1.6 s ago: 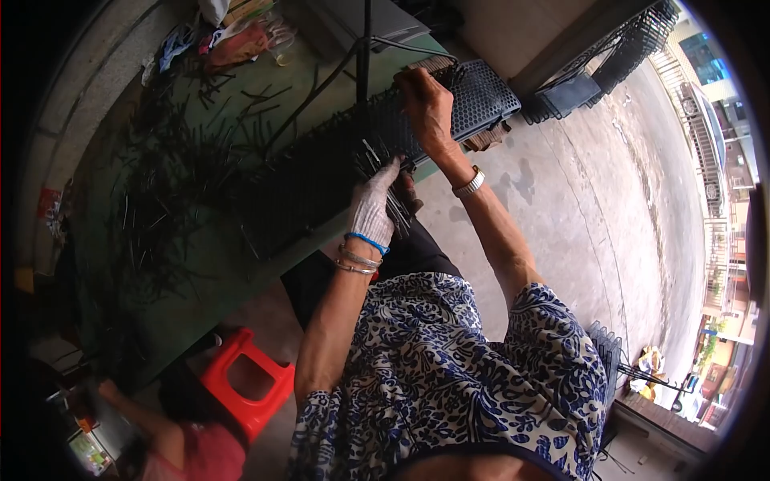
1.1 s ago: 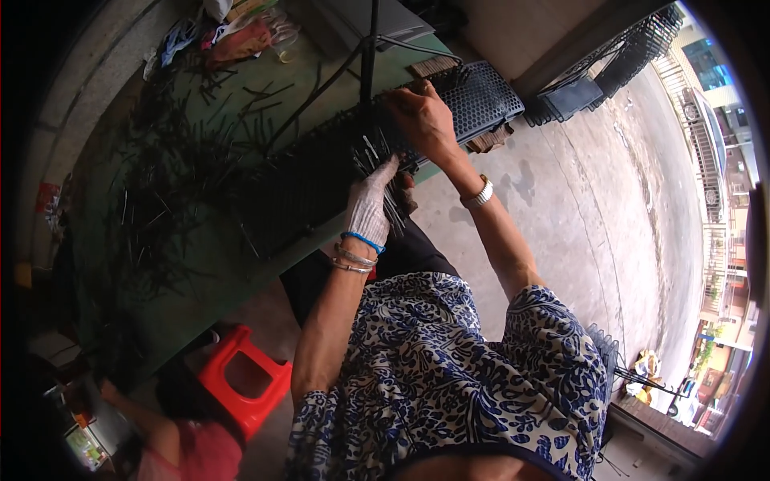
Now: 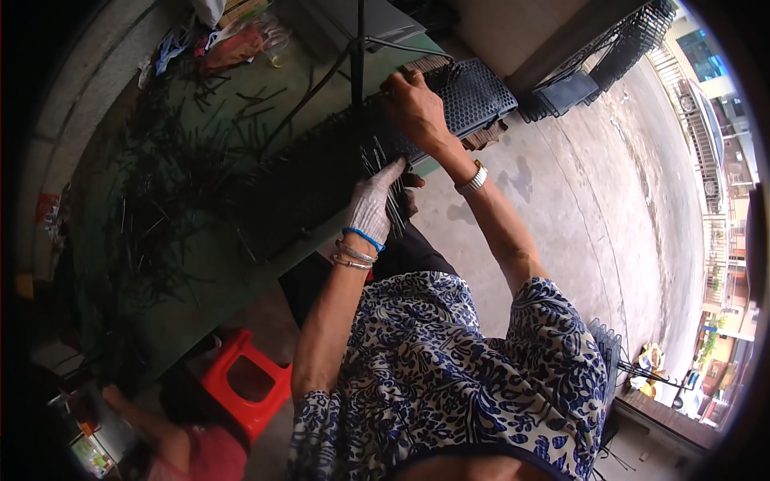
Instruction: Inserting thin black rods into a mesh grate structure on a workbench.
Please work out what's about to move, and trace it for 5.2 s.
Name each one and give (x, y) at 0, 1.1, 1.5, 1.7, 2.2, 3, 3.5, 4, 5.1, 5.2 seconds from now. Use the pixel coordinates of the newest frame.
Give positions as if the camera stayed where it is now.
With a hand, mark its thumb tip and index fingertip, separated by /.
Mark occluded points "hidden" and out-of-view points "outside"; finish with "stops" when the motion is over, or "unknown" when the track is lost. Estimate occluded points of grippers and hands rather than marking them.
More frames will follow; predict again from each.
bundle of thin black rods: (387, 185) (387, 181) (385, 183) (390, 184) (389, 174) (400, 155) (393, 188) (384, 175) stops
left hand: (401, 158)/(408, 168) (399, 154)/(410, 160) (400, 155)/(410, 162) (405, 157)/(413, 166) (399, 146)/(407, 154) (415, 132)/(419, 140) (413, 159)/(416, 173) (402, 151)/(416, 162) stops
right hand: (386, 97)/(389, 89) (404, 86)/(401, 76) (399, 110)/(399, 100) (407, 117)/(404, 116) (418, 71)/(426, 69) (422, 80)/(426, 80) (418, 114)/(415, 103) (435, 84)/(443, 84) (406, 122)/(406, 121) (422, 100)/(422, 101)

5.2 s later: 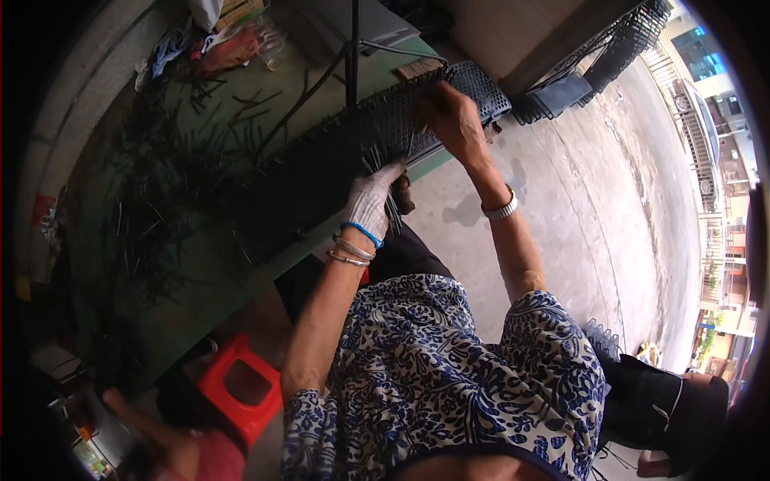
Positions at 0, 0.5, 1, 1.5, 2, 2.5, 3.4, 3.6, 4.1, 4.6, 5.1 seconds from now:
bundle of thin black rods: (385, 180) (391, 180) (392, 181) (393, 183) (390, 185) (388, 181) (410, 195) (409, 195) (405, 189) (395, 174) (390, 173)
left hand: (402, 156)/(408, 165) (410, 158)/(416, 162) (408, 158)/(413, 167) (410, 158)/(412, 171) (387, 143)/(395, 157) (406, 159)/(410, 162) (411, 162)/(419, 165) (413, 164)/(421, 166) (410, 160)/(422, 167) (406, 159)/(414, 164) (401, 156)/(408, 160)
right hand: (418, 102)/(418, 104) (416, 69)/(420, 67) (401, 86)/(406, 82) (409, 115)/(410, 118) (437, 101)/(430, 111) (416, 127)/(413, 129) (429, 66)/(428, 63) (423, 65)/(422, 61) (428, 67)/(430, 66) (401, 75)/(405, 73) (408, 96)/(411, 85)

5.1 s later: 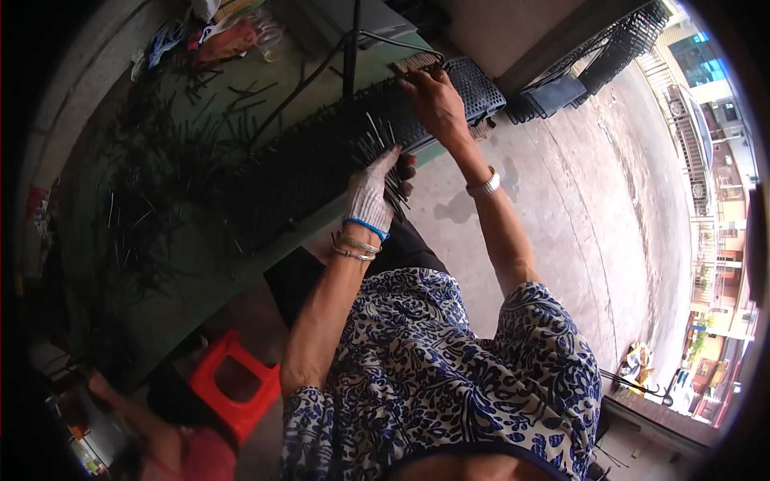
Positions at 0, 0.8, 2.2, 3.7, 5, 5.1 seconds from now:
bundle of thin black rods: (384, 164) (385, 173) (385, 177) (393, 177) (403, 184) (401, 182)
left hand: (396, 147)/(402, 151) (401, 152)/(404, 150) (395, 155)/(403, 156) (406, 157)/(410, 159) (407, 154)/(416, 163) (406, 151)/(416, 166)
right hand: (403, 88)/(406, 78) (405, 124)/(400, 127) (398, 70)/(398, 68) (415, 135)/(414, 135) (441, 71)/(442, 68) (437, 73)/(436, 67)

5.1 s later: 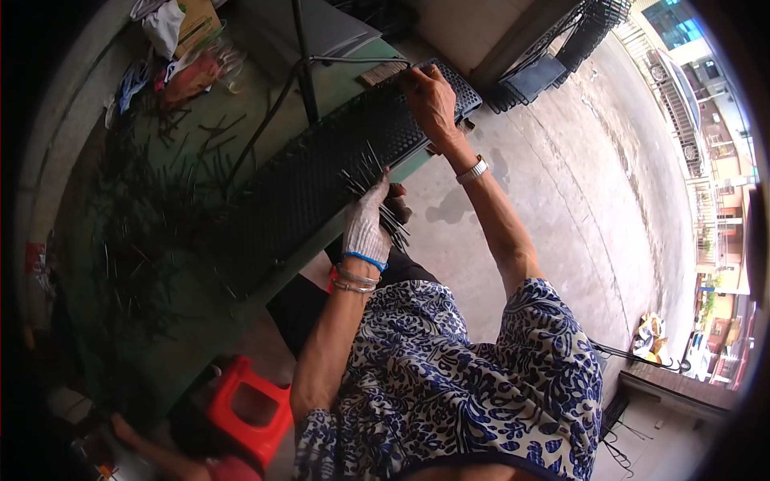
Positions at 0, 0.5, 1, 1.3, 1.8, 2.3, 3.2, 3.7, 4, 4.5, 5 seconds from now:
left hand: (382, 171)/(395, 185) (383, 170)/(393, 175) (383, 178)/(391, 178) (390, 187)/(394, 185) (384, 183)/(390, 182) (380, 185)/(389, 185) (379, 175)/(390, 184) (379, 175)/(390, 182) (375, 175)/(386, 182) (385, 180)/(389, 182) (379, 181)/(385, 181)
right hand: (405, 81)/(404, 75) (382, 137)/(385, 131) (391, 153)/(387, 157) (395, 144)/(395, 152) (417, 119)/(413, 122) (413, 75)/(413, 72) (387, 76)/(387, 70) (393, 81)/(396, 72) (377, 137)/(379, 127) (383, 151)/(380, 154) (420, 96)/(417, 98)

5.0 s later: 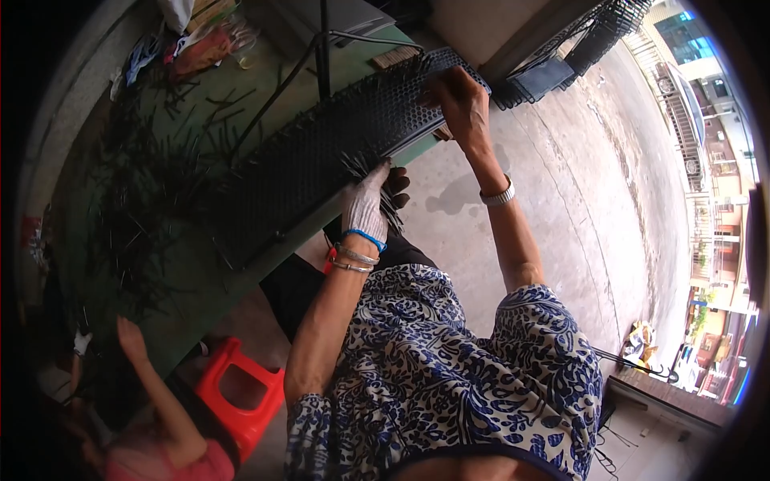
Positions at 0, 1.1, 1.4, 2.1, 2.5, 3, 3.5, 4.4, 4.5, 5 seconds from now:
bundle of thin black rods: (379, 190) (376, 175) (392, 192) (388, 197) (383, 190) (375, 190) (370, 188) (363, 172) (363, 172) (369, 189)
right hand: (432, 81)/(428, 83) (409, 116)/(411, 123) (431, 67)/(436, 66) (413, 65)/(421, 64) (403, 69)/(405, 61) (404, 63)/(412, 63) (400, 95)/(408, 91) (397, 122)/(389, 116) (392, 125)/(385, 116) (389, 137)/(388, 141)

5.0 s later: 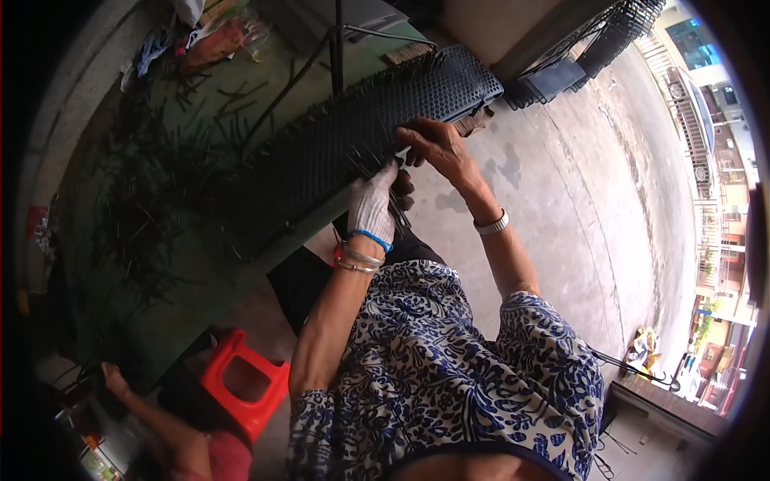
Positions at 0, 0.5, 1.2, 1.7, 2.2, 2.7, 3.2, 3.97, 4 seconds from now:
bundle of thin black rods: (380, 184) (373, 181) (375, 181) (376, 181) (373, 188) (388, 198) stops
right hand: (401, 133)/(400, 137) (404, 143)/(403, 142) (408, 137)/(405, 142) (414, 131)/(406, 135) (438, 88)/(436, 89) (433, 57)/(437, 54) (424, 60)/(423, 55) (415, 63)/(411, 52) (413, 63)/(408, 53)

